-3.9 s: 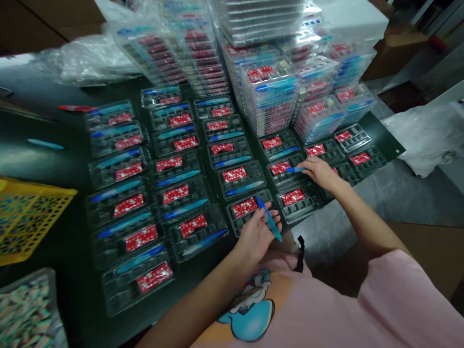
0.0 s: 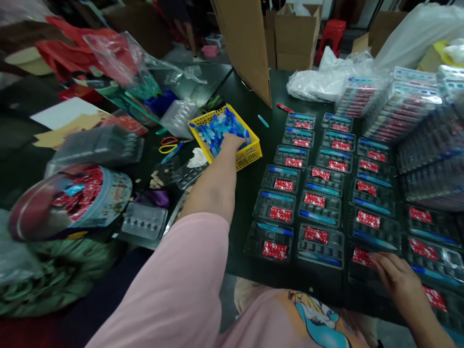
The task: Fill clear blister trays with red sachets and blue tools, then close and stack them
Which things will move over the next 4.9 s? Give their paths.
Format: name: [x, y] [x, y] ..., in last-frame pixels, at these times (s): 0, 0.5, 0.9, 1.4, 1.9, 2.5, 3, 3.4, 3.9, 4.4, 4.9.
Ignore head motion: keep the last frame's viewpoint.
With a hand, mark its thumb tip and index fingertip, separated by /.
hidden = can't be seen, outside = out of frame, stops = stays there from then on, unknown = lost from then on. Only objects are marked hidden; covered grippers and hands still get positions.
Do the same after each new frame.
bunch of blue pens: hidden hidden hidden [457, 311] outside outside outside outside outside [460, 297] outside
blue pen: hidden hidden hidden [459, 306] outside outside outside stops
right hand: [375, 265]/[370, 258] [361, 257]/[356, 252] [374, 251]/[366, 242] outside outside outside outside outside outside outside outside

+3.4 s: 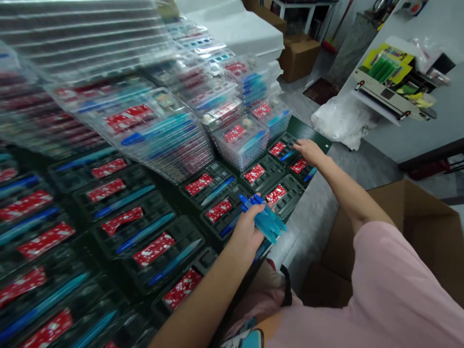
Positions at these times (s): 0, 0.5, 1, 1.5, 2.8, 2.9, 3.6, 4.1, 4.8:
bunch of blue pens: [264, 217] [258, 216] [249, 241] [251, 244] [276, 302] [273, 338] outside outside outside
blue pen: hidden hidden [280, 169] [268, 186] [274, 190] stops
left hand: [265, 206]/[259, 196] [258, 201]/[256, 198] [250, 223]/[245, 220] [253, 225]/[249, 225] [285, 285]/[279, 270] [286, 320]/[281, 299] outside outside outside
right hand: [296, 150]/[293, 150] [274, 176]/[273, 176] [280, 174]/[275, 171] [267, 190]/[263, 190] [284, 246]/[274, 241] [276, 298]/[252, 272] outside/[215, 308] outside outside

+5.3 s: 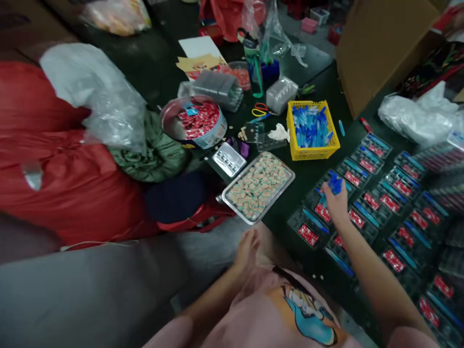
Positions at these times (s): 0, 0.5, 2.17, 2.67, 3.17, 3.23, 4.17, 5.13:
metal tray of small erasers: [258, 187] [257, 190] [140, 78] [149, 86] [157, 92] stops
yellow basket of blue pens: [312, 130] [312, 130] [310, 138] [307, 132] [309, 127] [311, 124] [315, 97] [315, 97]
tall stack of clear blister trays: [281, 95] [281, 95] [281, 95] [281, 95] [281, 95] [281, 95] [278, 102] [247, 108]
left hand: [254, 228]/[255, 230] [246, 216]/[247, 209] [152, 82]/[161, 90] unknown
right hand: [323, 182]/[327, 182] [302, 140]/[306, 131] [308, 145]/[317, 143] [305, 139]/[308, 143] [305, 141]/[308, 142] [306, 137]/[309, 139] [288, 101]/[288, 105] unknown

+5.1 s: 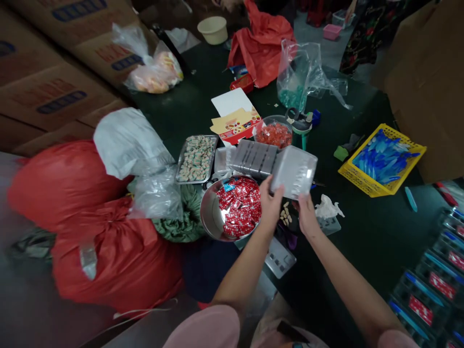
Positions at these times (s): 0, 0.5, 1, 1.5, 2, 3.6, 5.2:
tall stack of clear blister trays: [294, 173] [275, 161] [255, 147] stops
light blue pen: [411, 199] [411, 199] [411, 199] [411, 199] [403, 184] outside outside

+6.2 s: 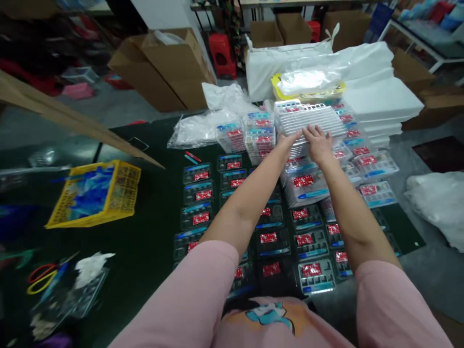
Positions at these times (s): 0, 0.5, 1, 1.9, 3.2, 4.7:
small stack of clear blister trays: hidden [290, 148] [242, 174] outside outside [110, 307]
right hand: [310, 142]/[301, 129] [311, 143]/[301, 130] [307, 149]/[300, 134] outside outside [157, 255]/[150, 243]

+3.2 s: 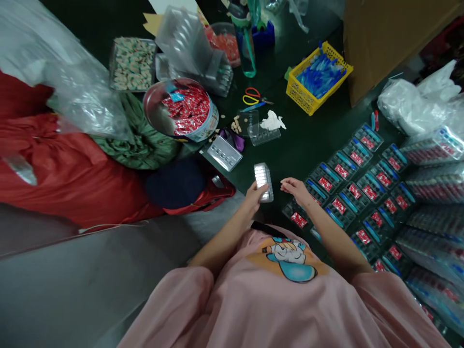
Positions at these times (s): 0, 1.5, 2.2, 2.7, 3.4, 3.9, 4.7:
small stack of clear blister trays: [264, 182] [279, 153] [291, 145] stops
single clear blister tray: hidden [308, 136] [349, 107] [350, 108] [349, 107] [338, 115] [346, 112]
left hand: [271, 185]/[266, 181] [286, 154]/[276, 148] [297, 145]/[289, 140] [303, 145]/[293, 141] [301, 146]/[292, 142] stops
right hand: [280, 185]/[279, 185] [304, 151]/[306, 139] [330, 127]/[328, 119] [301, 148]/[300, 149] [335, 127]/[332, 122] [332, 124]/[326, 121] [328, 119]/[336, 112]

